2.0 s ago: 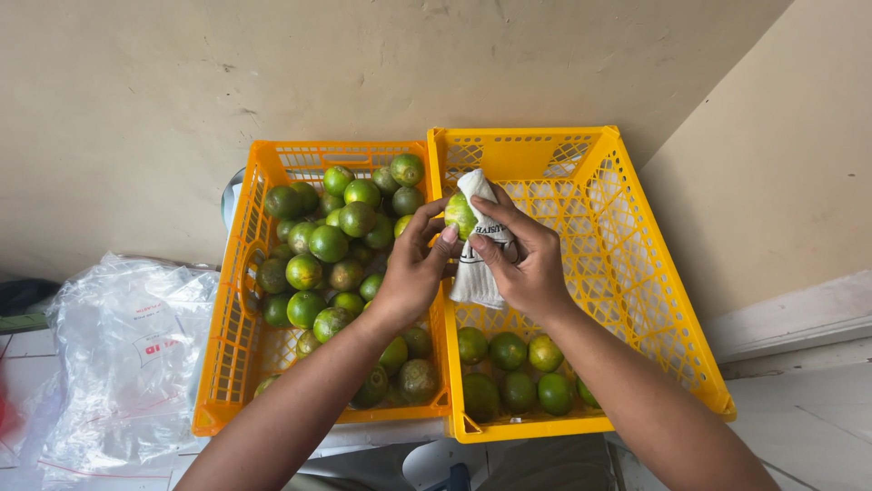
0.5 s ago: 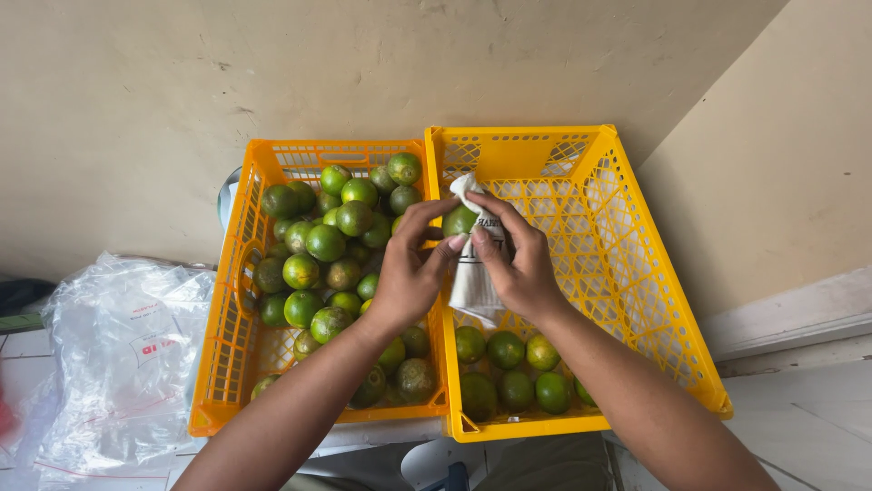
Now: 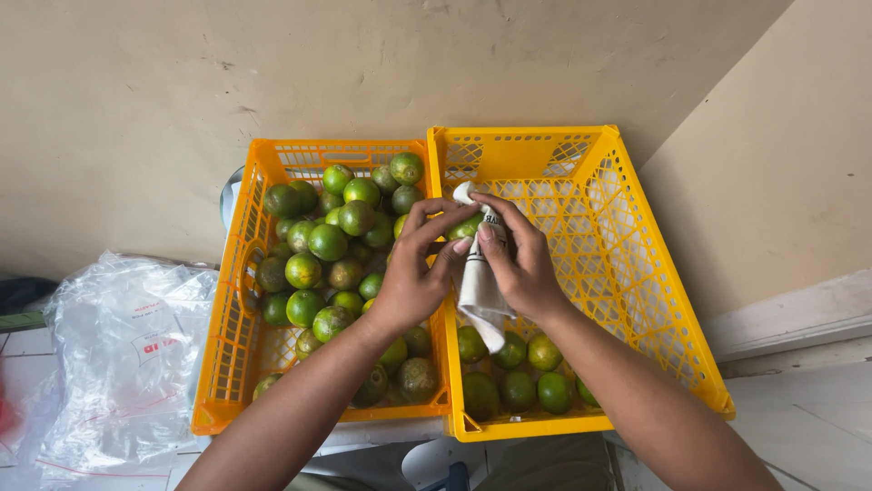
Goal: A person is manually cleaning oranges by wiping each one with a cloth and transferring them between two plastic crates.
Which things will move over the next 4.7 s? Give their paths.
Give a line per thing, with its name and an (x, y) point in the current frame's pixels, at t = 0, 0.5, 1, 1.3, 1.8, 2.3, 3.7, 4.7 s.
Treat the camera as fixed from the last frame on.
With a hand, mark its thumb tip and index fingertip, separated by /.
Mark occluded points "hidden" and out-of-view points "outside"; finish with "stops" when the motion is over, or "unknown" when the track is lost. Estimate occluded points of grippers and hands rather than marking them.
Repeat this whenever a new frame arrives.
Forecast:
white cloth with black lettering: (481, 280) (484, 287) (481, 284) (476, 256) (476, 259) (477, 275) (483, 284) (476, 280)
left hand: (464, 237)/(474, 203) (469, 243)/(478, 204) (465, 239)/(465, 199) (442, 222)/(448, 197) (457, 233)/(460, 195) (455, 231)/(466, 193) (465, 238)/(473, 203) (459, 235)/(457, 189)

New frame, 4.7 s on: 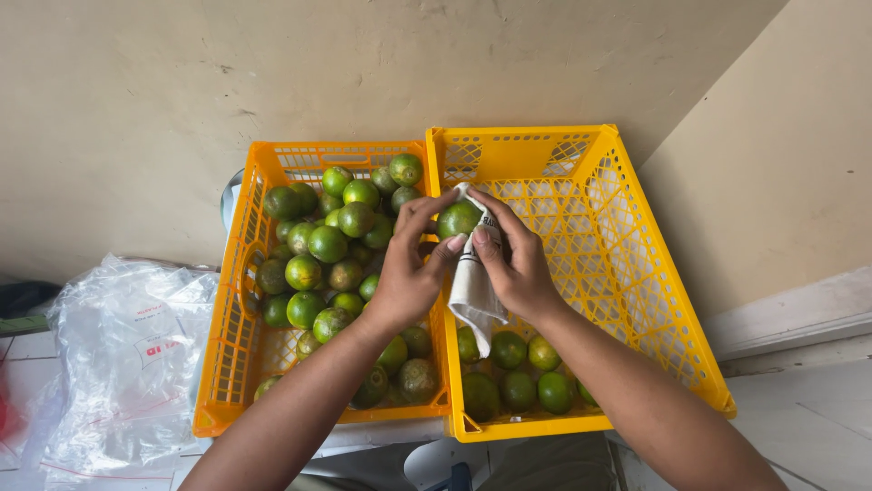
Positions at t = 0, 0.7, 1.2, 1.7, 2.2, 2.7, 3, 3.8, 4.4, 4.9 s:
white cloth with black lettering: (474, 280) (471, 261) (473, 270) (478, 283) (478, 271) (479, 271) (474, 249) (481, 273) (499, 235) (445, 198)
green orange: (459, 221) (456, 215) (461, 217) (463, 223) (464, 227) (466, 222) (454, 215) (441, 204) (437, 200) (387, 175)
left hand: (457, 235)/(455, 189) (456, 236)/(453, 191) (452, 232)/(453, 190) (463, 239)/(463, 200) (463, 237)/(465, 202) (468, 242)/(461, 195) (442, 218)/(447, 189) (425, 207)/(424, 174) (422, 203)/(419, 171) (372, 186)/(358, 157)
right hand: (476, 232)/(469, 194) (475, 238)/(467, 194) (478, 234)/(471, 194) (487, 230)/(470, 192) (482, 237)/(474, 194) (483, 235)/(478, 198) (470, 244)/(469, 205) (475, 250)/(467, 216) (519, 219)/(509, 199) (479, 226)/(461, 206)

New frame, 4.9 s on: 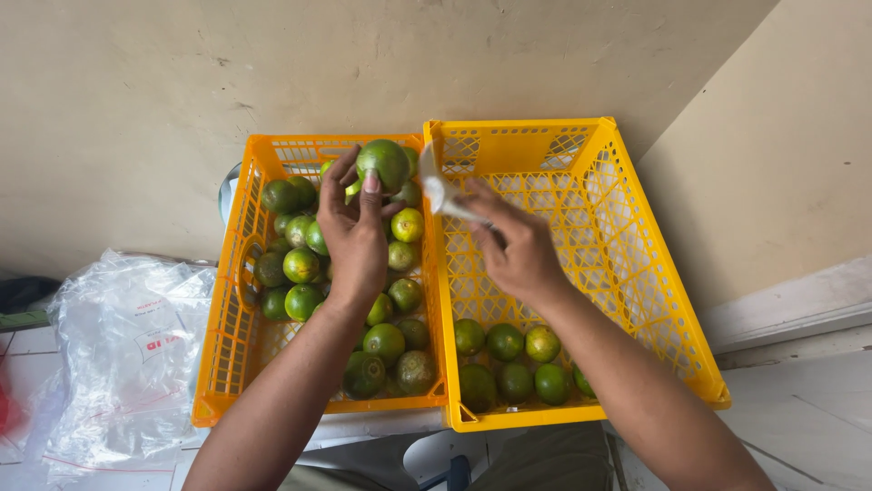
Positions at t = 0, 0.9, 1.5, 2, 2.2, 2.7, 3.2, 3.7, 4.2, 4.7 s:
white cloth with black lettering: (443, 191) (430, 273) (454, 273) (460, 269) (460, 268) (461, 270) (458, 270) (449, 263) (440, 242) (483, 212)
green orange: (383, 165) (419, 214) (471, 225) (551, 294) (563, 301) (580, 343) (577, 347) (572, 344) hidden hidden
left hand: (369, 179)/(355, 150) (413, 210)/(403, 197) (453, 230)/(453, 204) (460, 233)/(454, 218) (462, 233)/(456, 222) (463, 241)/(461, 237) (465, 246)/(464, 240) (425, 228)/(424, 225) (391, 260)/(399, 246) (386, 305)/(385, 306)
right hand: (477, 219)/(459, 199) (442, 262)/(448, 221) (472, 224)/(465, 199) (545, 300)/(543, 281) (557, 303)/(553, 287) (574, 337)/(570, 326) (568, 340)/(560, 326) (482, 261)/(471, 234) (498, 262)/(454, 247) (499, 203)/(505, 203)

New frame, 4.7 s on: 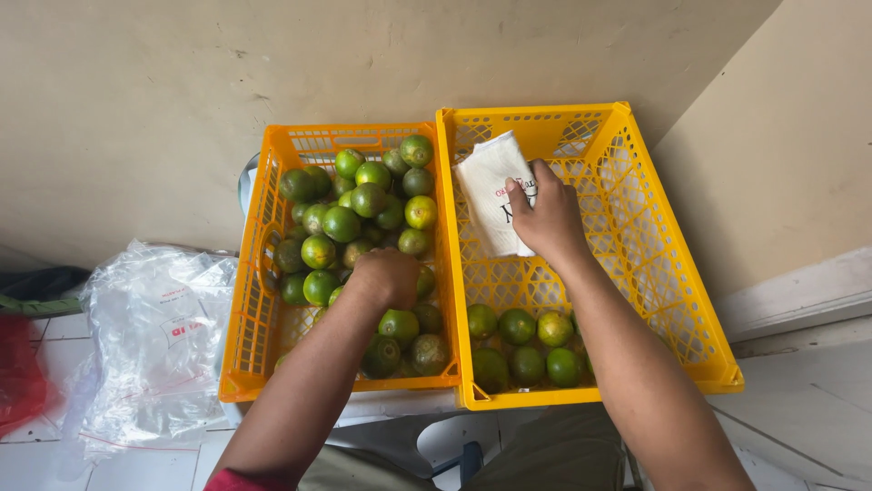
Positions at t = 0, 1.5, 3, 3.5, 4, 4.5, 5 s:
white cloth with black lettering: (496, 194) (480, 203) (479, 232) (473, 232) (482, 228) (484, 231) (479, 239)
left hand: (399, 287)/(399, 289) (428, 178)/(465, 197) (448, 193)/(458, 170) (445, 193)/(453, 174) (433, 185)/(451, 173) (467, 205)/(468, 173) (461, 205)/(460, 182)
right hand: (512, 185)/(519, 185) (504, 195)/(479, 177) (483, 213)/(483, 171) (474, 214)/(475, 173) (484, 205)/(480, 172) (483, 211)/(480, 177) (475, 214)/(474, 184)

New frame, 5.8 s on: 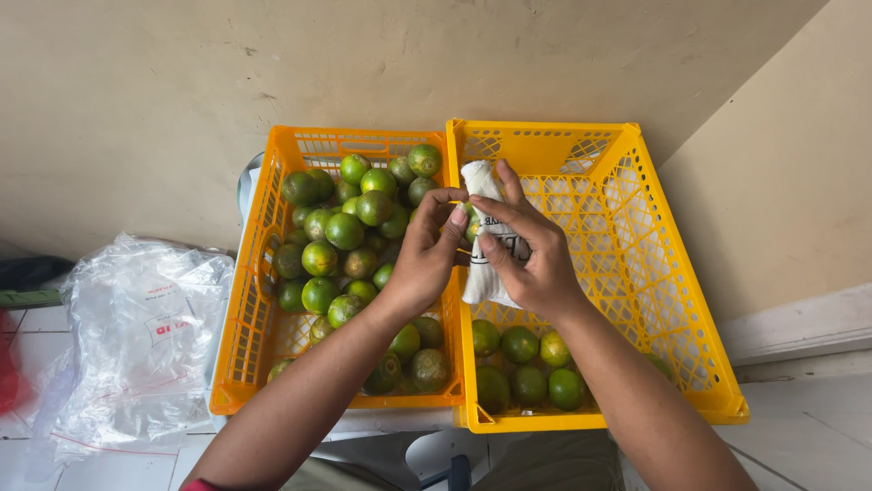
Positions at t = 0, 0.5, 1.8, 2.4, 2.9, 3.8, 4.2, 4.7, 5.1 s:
white cloth with black lettering: (490, 243) (498, 266) (496, 272) (491, 260) (488, 269) (496, 271) (497, 272) (491, 268) (495, 259)
yellow-green orange: (467, 221) (476, 211) (480, 211) (462, 212) (480, 206) (479, 218) stops
left hand: (456, 211)/(466, 195) (473, 221)/(478, 188) (473, 227)/(488, 190) (470, 218)/(471, 195) (473, 218)/(473, 184) (468, 215)/(473, 190) (469, 210)/(477, 200) (456, 208)/(468, 184) (475, 225)/(477, 197)
right hand: (484, 238)/(471, 200) (485, 234)/(486, 184) (497, 221)/(491, 185) (461, 246)/(470, 192) (483, 229)/(494, 182) (507, 213)/(495, 200) (508, 216)/(496, 204) (494, 225)/(490, 196) (467, 252)/(487, 191)

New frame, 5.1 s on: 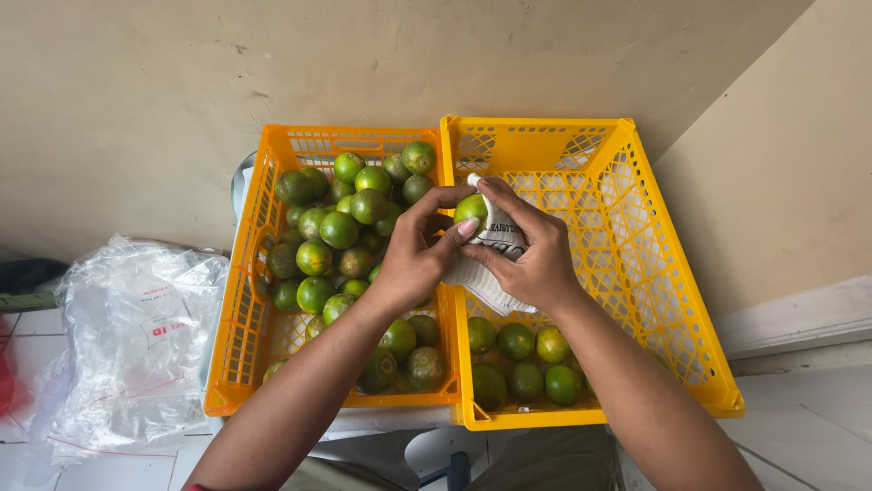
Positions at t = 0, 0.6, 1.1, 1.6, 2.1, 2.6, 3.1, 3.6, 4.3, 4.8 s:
yellow-green orange: (471, 213) (477, 210) (463, 220) (458, 228) (469, 206) (474, 202) (478, 211) (458, 219) (466, 216) (472, 214)
left hand: (470, 222)/(472, 194) (468, 223)/(490, 191) (455, 208)/(471, 198) (442, 193)/(461, 238) (471, 222)/(466, 181) (461, 212)/(459, 178) (475, 228)/(471, 196) (441, 198)/(454, 199) (453, 213)/(459, 193) (462, 227)/(462, 202)
right hand: (462, 250)/(482, 188) (471, 239)/(486, 185) (462, 254)/(478, 193) (457, 259)/(469, 199) (467, 244)/(490, 184) (478, 228)/(492, 185) (503, 208)/(478, 189) (468, 246)/(474, 190) (481, 240)/(487, 191) (483, 235)/(483, 200)

